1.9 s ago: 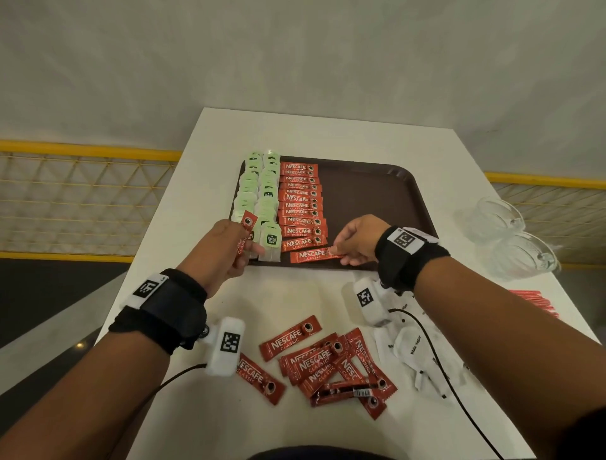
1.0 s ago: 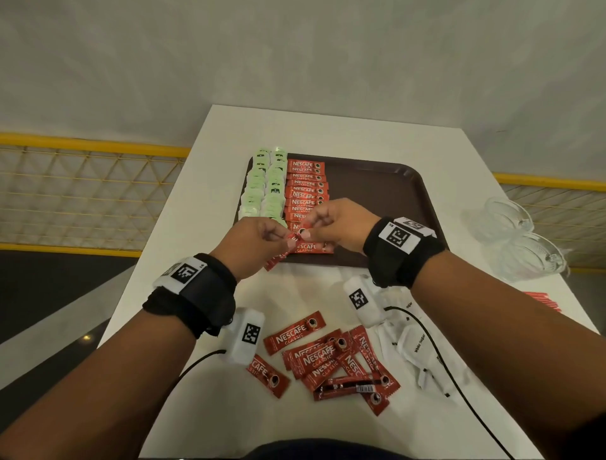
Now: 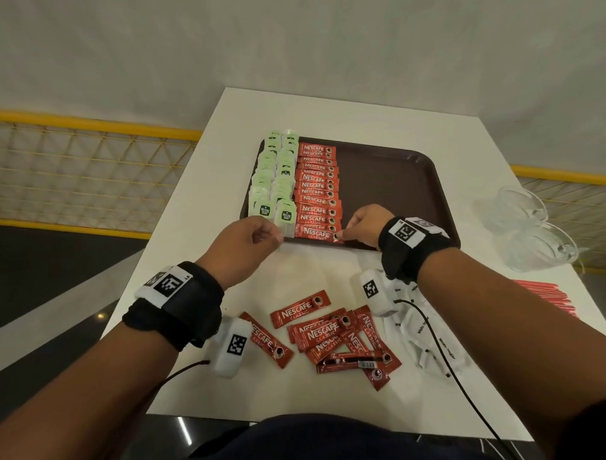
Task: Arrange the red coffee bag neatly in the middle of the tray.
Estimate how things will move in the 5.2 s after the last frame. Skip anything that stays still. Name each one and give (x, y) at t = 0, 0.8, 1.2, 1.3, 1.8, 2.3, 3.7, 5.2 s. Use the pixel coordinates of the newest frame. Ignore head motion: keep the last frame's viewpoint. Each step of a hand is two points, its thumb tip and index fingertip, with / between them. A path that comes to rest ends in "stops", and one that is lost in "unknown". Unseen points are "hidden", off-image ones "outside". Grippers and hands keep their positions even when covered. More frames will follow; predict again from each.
bunch of red Nescafe sachets: (324, 334) (318, 331) (306, 318) (308, 318) (303, 304) (266, 215) (276, 136) (261, 130)
red Nescafe sachet: hidden hidden hidden hidden hidden hidden (302, 159) (317, 145)
red Nescafe sachet: hidden hidden hidden hidden hidden hidden (295, 130) (277, 125)
red Nescafe sachet: hidden hidden hidden hidden hidden (250, 193) (265, 112) (253, 111)
left hand: (280, 232)/(281, 234) (262, 338)/(258, 328) (294, 307)/(298, 297) (295, 312)/(297, 299) (290, 305)/(285, 299) (255, 210)/(251, 209) (294, 142)/(274, 128) (278, 126)/(263, 124)
right hand: (335, 234)/(348, 235) (326, 338)/(320, 307) (319, 326)/(314, 305) (321, 321)/(315, 302) (315, 298)/(316, 295) (312, 260)/(321, 252) (296, 167)/(308, 168) (325, 131)/(334, 146)

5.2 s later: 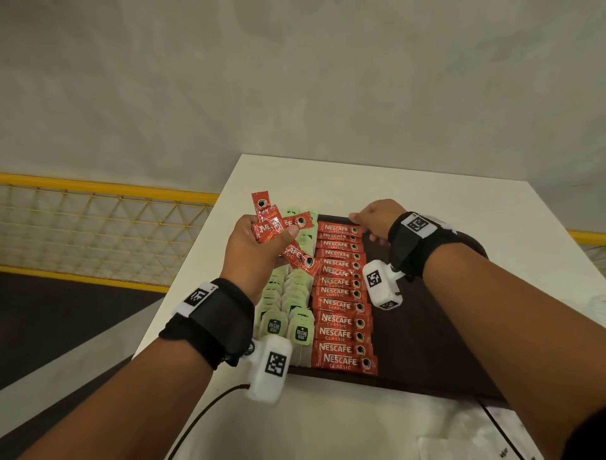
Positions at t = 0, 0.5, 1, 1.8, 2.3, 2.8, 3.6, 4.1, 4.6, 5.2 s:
bunch of red Nescafe sachets: (273, 226) (267, 206) (258, 226) (271, 219) (261, 218) (253, 232) hidden hidden hidden hidden
red Nescafe sachet: (297, 257) (306, 227) (344, 237) stops
red Nescafe sachet: hidden hidden (276, 247) (291, 239) (326, 214) (338, 250) stops
red Nescafe sachet: (292, 222) (285, 200) (278, 220) (291, 214) (279, 213) (267, 230) (324, 237) (341, 259) stops
red Nescafe sachet: (263, 208) (256, 188) (249, 208) (261, 203) (251, 207) (243, 220) (290, 237) (275, 247) (318, 260) (341, 271)
left hand: (292, 225)/(274, 220) (275, 196)/(270, 199) (267, 216)/(263, 217) (277, 209)/(276, 213) (256, 208)/(266, 214) (245, 225)/(255, 228) (289, 234)/(298, 243) (266, 252)/(283, 248) (307, 259)/(312, 262) (298, 253)/(296, 253)
right hand: (349, 215)/(361, 231) (323, 241)/(326, 240) (362, 231)/(360, 233) (306, 240)/(314, 252) (351, 224)/(350, 230) (355, 248)/(372, 257) (346, 238)/(343, 239) (360, 258)/(363, 260) (337, 238)/(338, 241) (365, 269)/(367, 272)

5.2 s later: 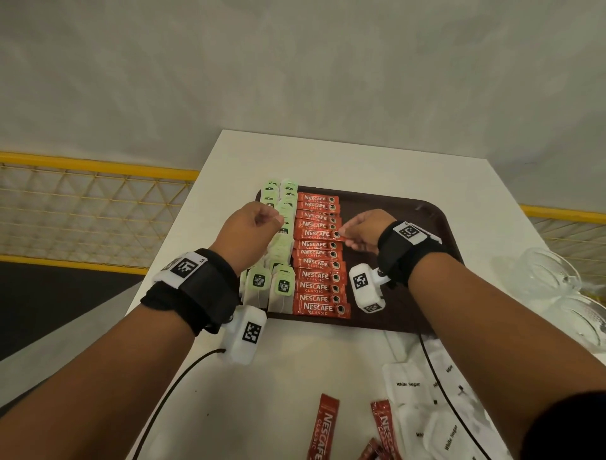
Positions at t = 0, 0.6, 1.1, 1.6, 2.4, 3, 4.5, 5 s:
red Nescafe sachet: (385, 430) (385, 430) (377, 407) (354, 401) (316, 297) (312, 277) hidden hidden
red Nescafe sachet: (323, 429) (323, 429) (324, 425) (326, 421) (272, 287) (262, 254) (284, 242) (295, 254)
red Nescafe sachet with dark back seam: (371, 451) (371, 451) outside outside (289, 311) (276, 267) (292, 245) (288, 262)
left hand: (279, 213)/(277, 215) (334, 328)/(327, 332) outside/(337, 422) outside/(322, 446) (322, 314)/(318, 319) (306, 273)/(309, 267) (299, 252)/(296, 251) (301, 256)/(295, 256)
right hand: (340, 232)/(342, 235) (341, 279)/(355, 275) outside outside (325, 357)/(331, 351) (320, 297)/(318, 297) (307, 242)/(307, 238) (323, 248)/(319, 239)

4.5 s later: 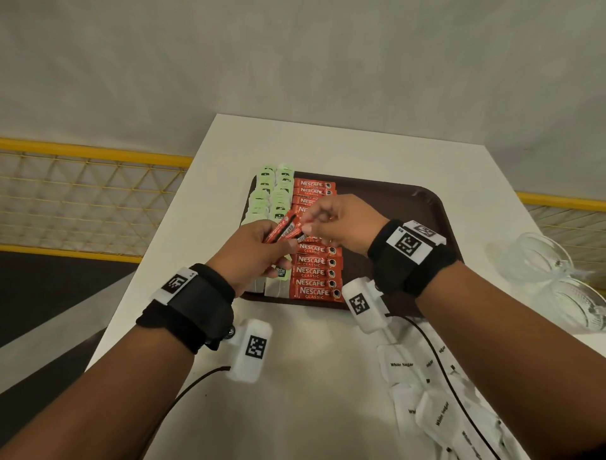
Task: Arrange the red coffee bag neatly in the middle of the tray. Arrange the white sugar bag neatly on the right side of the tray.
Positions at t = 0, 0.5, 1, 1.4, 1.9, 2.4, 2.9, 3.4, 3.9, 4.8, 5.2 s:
red Nescafe sachet: (280, 228) (292, 241) (303, 269) (287, 255) (311, 236) (314, 246) hidden hidden hidden hidden hidden
red Nescafe sachet with dark back seam: (289, 230) (285, 246) (270, 229) (275, 226) (276, 233) (277, 239) (301, 251) (309, 263) (320, 248) stops
left hand: (296, 236)/(292, 235) (297, 240)/(292, 241) (282, 227)/(278, 234) (292, 244)/(294, 244) (263, 212)/(273, 233) (264, 238)/(269, 247) (280, 246)/(284, 255) (308, 256)/(302, 257) (279, 244)/(277, 251) (280, 270)/(283, 278) (411, 370)/(398, 358)
right hand: (304, 226)/(304, 222) (319, 232)/(316, 223) (314, 242)/(312, 234) (294, 229)/(302, 227) (325, 237)/(329, 236) (324, 242)/(337, 244) (308, 220)/(310, 246) (315, 244)/(322, 240) (340, 254)/(336, 257) (365, 268)/(372, 272) (469, 405)/(469, 386)

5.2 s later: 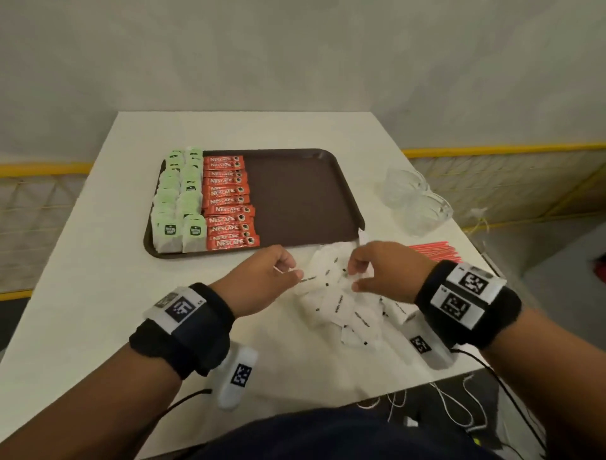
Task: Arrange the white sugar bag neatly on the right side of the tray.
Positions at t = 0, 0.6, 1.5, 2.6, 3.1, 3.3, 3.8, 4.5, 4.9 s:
bunch of white sugar packets: (320, 267) (332, 264) (315, 247) (217, 150) (193, 145) (192, 149) (204, 151) (214, 145) (207, 153)
white sugar packet: hidden (395, 254) (391, 257) (271, 139) (252, 146) (249, 147) (244, 140) stops
white sugar packet: hidden hidden hidden hidden hidden hidden hidden (227, 109) (252, 128)
left hand: (301, 268)/(294, 267) (338, 287)/(313, 247) (323, 253)/(307, 233) (233, 148)/(228, 143) (202, 135)/(203, 140) (202, 140)/(202, 144) (212, 142)/(214, 145) (220, 138)/(222, 136) (212, 144)/(212, 140)
right hand: (349, 285)/(351, 274) (380, 287)/(377, 266) (377, 263)/(380, 260) (281, 156)/(285, 154) (262, 156)/(271, 164) (258, 161)/(271, 166) (247, 141)/(261, 154) (241, 141)/(242, 138) (266, 147)/(265, 146)

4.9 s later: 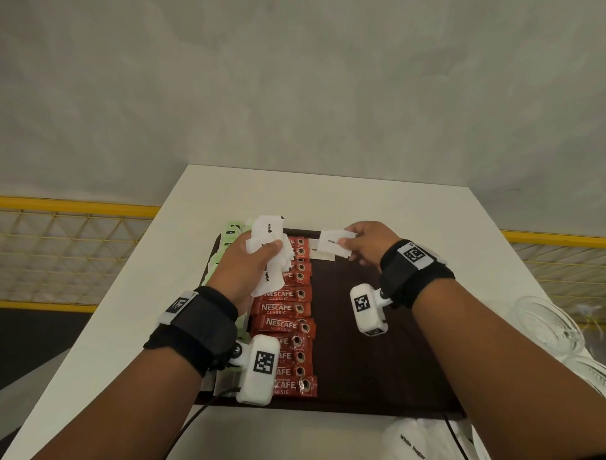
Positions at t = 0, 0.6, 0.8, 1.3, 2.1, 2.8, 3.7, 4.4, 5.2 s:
bunch of white sugar packets: (270, 252) (264, 261) (270, 261) (288, 269) (261, 273) (286, 278) (283, 263) (259, 260) (256, 264)
white sugar packet: (336, 243) (322, 251) stops
white sugar packet: hidden hidden hidden (303, 245) (325, 257) hidden hidden (322, 262) (322, 262)
white sugar packet: hidden hidden hidden hidden hidden (290, 263) (298, 265) (335, 252) (326, 265)
left hand: (278, 240)/(279, 232) (271, 247)/(271, 240) (276, 250)/(278, 242) (300, 256)/(295, 244) (269, 254)/(266, 244) (299, 277)/(294, 259) (292, 261)/(284, 246) (265, 251)/(259, 243) (262, 254)/(255, 244)
right hand: (341, 239)/(339, 235) (323, 248)/(338, 246) (324, 239)/(340, 239) (310, 246)/(312, 240) (329, 257)/(337, 261) (287, 254)/(295, 251) (302, 267)/(306, 239) (339, 256)/(347, 250) (310, 279)/(335, 287)

